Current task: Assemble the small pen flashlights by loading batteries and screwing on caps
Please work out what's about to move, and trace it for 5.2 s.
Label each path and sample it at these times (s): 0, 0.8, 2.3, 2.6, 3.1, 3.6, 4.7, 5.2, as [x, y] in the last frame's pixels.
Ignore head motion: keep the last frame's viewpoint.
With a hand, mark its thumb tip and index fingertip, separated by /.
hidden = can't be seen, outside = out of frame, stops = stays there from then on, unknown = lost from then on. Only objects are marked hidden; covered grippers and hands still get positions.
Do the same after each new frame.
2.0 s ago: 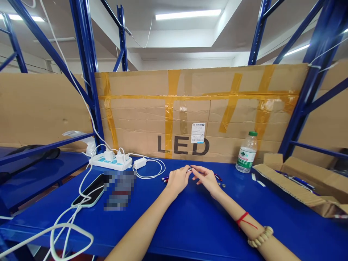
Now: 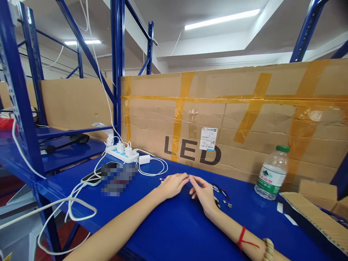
left hand: [187, 179]/[187, 182] [185, 181]/[186, 184] [187, 182]/[187, 184] [187, 183]/[187, 185] [188, 184]/[188, 186] [189, 184]/[190, 184] [190, 186]/[190, 186] [189, 182]/[188, 182]
right hand: [189, 176]/[187, 176] [187, 180]/[187, 178] [189, 181]/[189, 176] [188, 183]/[188, 177] [189, 184]/[188, 178] [189, 181]/[188, 179] [194, 178]/[191, 176] [190, 180]/[189, 177]

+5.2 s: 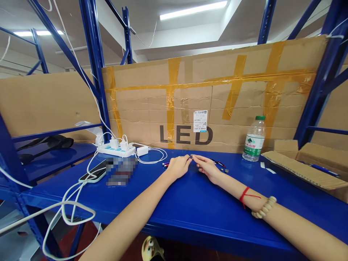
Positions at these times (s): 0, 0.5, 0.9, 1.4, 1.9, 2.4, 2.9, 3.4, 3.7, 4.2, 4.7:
right hand: [192, 157]/[191, 155] [192, 156]/[191, 155] [193, 156]/[191, 155] [195, 161]/[195, 161] [195, 162]/[196, 163] [193, 163]/[194, 164] [194, 166]/[196, 168] [195, 164]/[198, 167] [192, 162]/[198, 167] [193, 159]/[196, 165] [191, 160]/[192, 164]

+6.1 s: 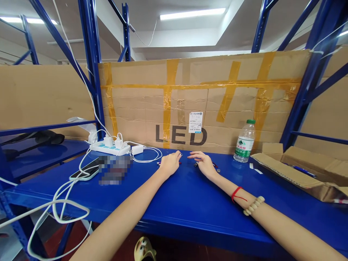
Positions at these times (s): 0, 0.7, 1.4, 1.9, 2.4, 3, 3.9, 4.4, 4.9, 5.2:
small pen flashlight: [179, 157] [180, 158] [184, 159] [185, 157] [187, 160] [188, 160] [186, 158] [186, 159] [187, 162] [188, 164]
left hand: [180, 155]/[180, 156] [181, 156]/[181, 157] [184, 159]/[184, 160] [185, 157]/[186, 160] [187, 162]/[187, 165] [188, 162]/[190, 162] [185, 160]/[186, 158] [185, 161]/[185, 160] unknown
right hand: [200, 165]/[188, 158] [199, 166]/[195, 169] [199, 166]/[191, 164] [187, 159]/[185, 157] [189, 162]/[188, 161] [188, 161]/[191, 164] [187, 159]/[188, 159] [187, 160]/[187, 158] [143, 158]/[135, 155] [92, 163]/[88, 157]

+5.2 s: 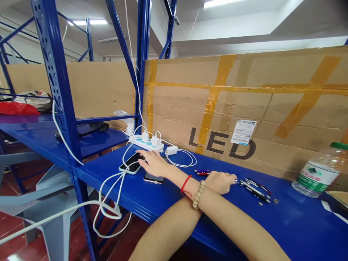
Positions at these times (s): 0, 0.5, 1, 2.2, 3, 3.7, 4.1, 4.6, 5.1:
small pen flashlight: [236, 181] [237, 182] [236, 181] [237, 182] [231, 174] [227, 168] stops
right hand: [140, 160]/[136, 152] [139, 155]/[138, 148] [147, 155]/[145, 155] [137, 169]/[137, 158] [166, 147]/[163, 146] [229, 169]/[227, 168] [230, 170]/[229, 170] [229, 171]/[230, 173] [230, 169]/[228, 173]

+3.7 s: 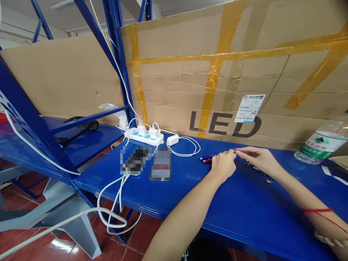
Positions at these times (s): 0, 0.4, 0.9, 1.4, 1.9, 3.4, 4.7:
small pen flashlight: [234, 152] [237, 152] [237, 156] [237, 154] [236, 154] [241, 155] [243, 154]
left hand: [235, 156]/[235, 155] [236, 156]/[237, 155] [237, 158]/[236, 157] [236, 156]/[235, 157] [238, 157]/[236, 157] [240, 157]/[241, 162] [243, 156]/[242, 155]
right hand: [237, 154]/[235, 152] [239, 155]/[236, 153] [240, 157]/[239, 158] [240, 155]/[237, 157] [240, 153]/[235, 157] [244, 159]/[239, 155] [247, 155]/[249, 160]

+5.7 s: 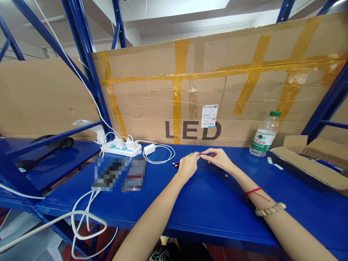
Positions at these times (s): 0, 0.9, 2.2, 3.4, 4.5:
left hand: [199, 157]/[201, 156] [201, 160]/[203, 160] [199, 159]/[202, 161] [200, 161]/[201, 168] [201, 160]/[204, 163]
right hand: [200, 157]/[200, 156] [202, 160]/[204, 161] stops

